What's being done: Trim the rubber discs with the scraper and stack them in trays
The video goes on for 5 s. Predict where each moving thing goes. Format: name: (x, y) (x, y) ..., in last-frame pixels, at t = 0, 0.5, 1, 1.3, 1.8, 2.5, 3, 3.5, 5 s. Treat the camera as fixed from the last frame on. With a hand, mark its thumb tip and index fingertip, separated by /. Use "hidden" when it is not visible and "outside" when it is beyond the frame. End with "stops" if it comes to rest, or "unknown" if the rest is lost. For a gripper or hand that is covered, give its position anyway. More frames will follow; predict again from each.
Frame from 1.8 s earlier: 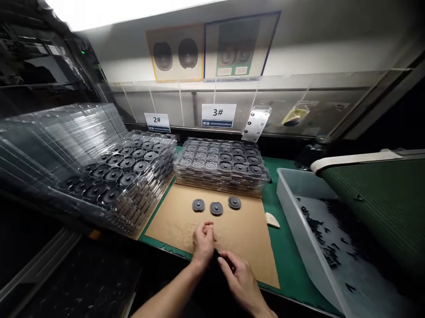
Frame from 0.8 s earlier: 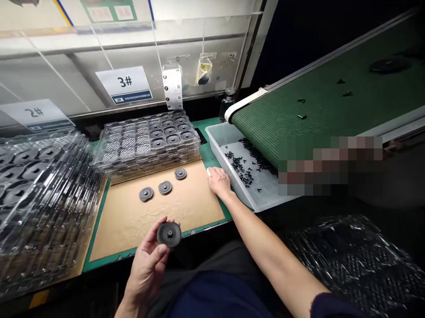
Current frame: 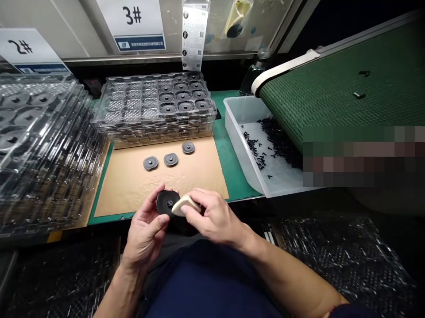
black rubber disc: (169, 203) (172, 206) (172, 207) (172, 206) (174, 211) (179, 221) (179, 220) (181, 228) (166, 225)
cream wedge-shaped scraper: (185, 206) (189, 209) (189, 207) (191, 209) (187, 197) (181, 209) (180, 209) (183, 220) (175, 211)
left hand: (170, 211)/(162, 186) (167, 210)/(164, 187) (167, 209)/(165, 188) (165, 206)/(165, 188) (162, 200)/(173, 192) (172, 202)/(185, 196) (171, 200)/(184, 200) (176, 205)/(191, 215) (160, 207)/(172, 219)
right hand: (187, 206)/(188, 214) (188, 205)/(190, 214) (189, 205)/(192, 213) (190, 204)/(194, 214) (189, 206)/(192, 213) (187, 211)/(183, 208) (186, 211)/(181, 208) (186, 219)/(178, 216) (171, 214)/(167, 213)

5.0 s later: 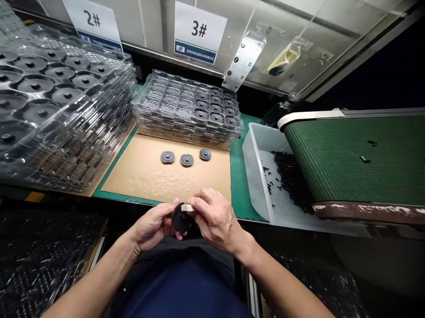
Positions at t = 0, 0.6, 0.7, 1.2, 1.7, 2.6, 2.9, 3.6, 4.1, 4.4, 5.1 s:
black rubber disc: (182, 218) (178, 198) (181, 196) (182, 203) (190, 205) (160, 225) (113, 240) (32, 235) hidden hidden hidden
cream wedge-shaped scraper: (188, 208) (196, 205) (189, 206) (197, 196) (211, 202) (165, 243) (144, 242) (170, 223) (171, 234) (204, 236) (198, 232)
black rubber disc: (167, 157) (167, 157) (167, 157) (167, 157) (167, 157) (167, 157) (167, 157) (167, 157) (167, 157) (169, 157) (184, 217)
left hand: (180, 200)/(187, 214) (176, 203)/(175, 184) (180, 209)/(175, 184) (180, 214)/(176, 186) (187, 214)/(186, 188) (157, 205)/(164, 207) (103, 233)/(112, 230) (40, 225)/(32, 224) (141, 185)/(144, 176) (178, 156)/(177, 150) (185, 221)/(186, 201)
right hand: (191, 209)/(185, 207) (193, 204)/(192, 210) (189, 204)/(190, 214) (197, 198)/(195, 205) (211, 199)/(205, 196) (159, 227)/(161, 234) (136, 234)/(146, 232) (166, 217)/(171, 215) (172, 222)/(170, 227) (205, 226)/(200, 230) (192, 214)/(193, 228)

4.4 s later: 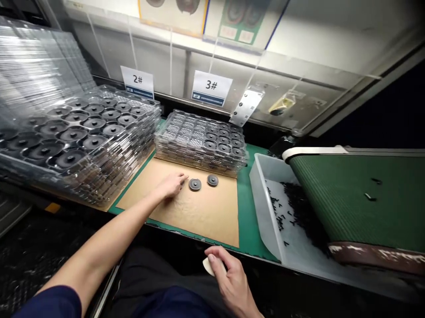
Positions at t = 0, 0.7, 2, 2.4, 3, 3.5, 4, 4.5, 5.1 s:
cream wedge-shaped scraper: (209, 265) (203, 260) (208, 242) (205, 225) (203, 227) (194, 232) (190, 240) (195, 237) (199, 228)
black rubber disc: (181, 179) (190, 243) (185, 235) (185, 237) (184, 236) (185, 247) (186, 250) (186, 251) (186, 235)
left hand: (189, 179)/(189, 174) (191, 244)/(193, 225) (186, 228)/(191, 215) (184, 221)/(191, 217) (184, 219)/(192, 219) (190, 221)/(198, 226) (191, 222)/(197, 232) (190, 227)/(196, 237) (186, 225)/(190, 217)
right hand: (210, 254)/(205, 259) (199, 239)/(198, 255) (206, 237)/(210, 248) (205, 233)/(206, 242) (201, 233)/(199, 238) (198, 233)/(194, 229) (197, 236)/(189, 232) (198, 240)/(191, 237) (197, 231)/(197, 236)

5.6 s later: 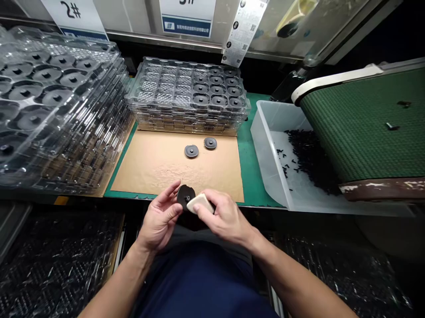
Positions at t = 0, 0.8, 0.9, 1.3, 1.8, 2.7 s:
cream wedge-shaped scraper: (199, 204) (191, 209) (188, 213) (199, 197) (198, 196) (201, 217)
black rubber disc: (186, 197) (189, 219) (188, 223) (184, 202) (179, 197) (189, 201)
left hand: (183, 203)/(179, 184) (183, 201)/(189, 207) (185, 203)/(191, 210) (179, 202)/(181, 188) (180, 207)/(170, 183) (200, 205)/(189, 179)
right hand: (196, 203)/(198, 209) (195, 208)/(190, 208) (195, 210)/(189, 210) (195, 204)/(196, 208) (197, 198)/(201, 207) (200, 198)/(197, 214)

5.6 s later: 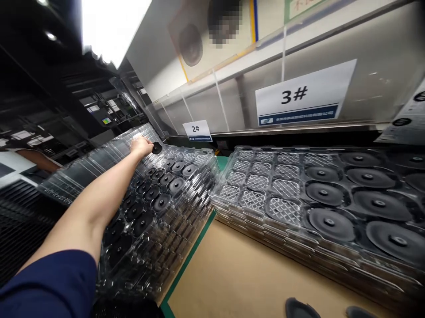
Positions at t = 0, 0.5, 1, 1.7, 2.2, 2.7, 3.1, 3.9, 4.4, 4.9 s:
black rubber disc: (157, 148) (152, 160) hidden hidden hidden hidden hidden hidden hidden hidden
black rubber disc: (302, 310) (302, 310) (302, 310) outside outside outside outside outside outside hidden
left hand: (157, 145)/(152, 144) (158, 157)/(154, 156) (175, 235)/(186, 218) unknown

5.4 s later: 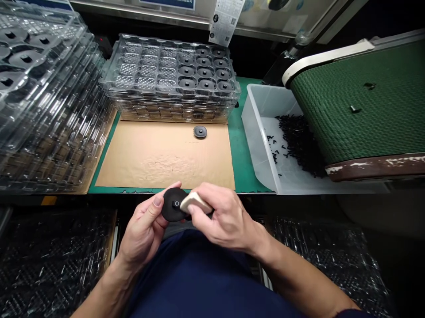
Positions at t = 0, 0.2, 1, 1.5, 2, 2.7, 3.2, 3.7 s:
cream wedge-shaped scraper: (195, 202) (194, 193) (197, 191) (188, 201) (193, 190) (183, 206) (187, 195) (189, 194)
black rubber disc: (175, 204) (174, 205) (178, 200) (179, 214) (181, 198) (177, 215) (174, 186) (183, 208)
left hand: (165, 194)/(177, 186) (166, 194)/(179, 186) (168, 195)/(174, 180) (175, 196)/(190, 194) (172, 190)/(181, 183) (175, 193)/(185, 210) (172, 192)/(166, 173) (175, 195)/(185, 195)
right hand: (194, 205)/(196, 212) (196, 199)/(195, 206) (195, 197)/(192, 202) (191, 206)/(182, 201) (192, 198)/(189, 200) (187, 208)/(178, 203) (185, 194)/(190, 202) (190, 198)/(183, 196)

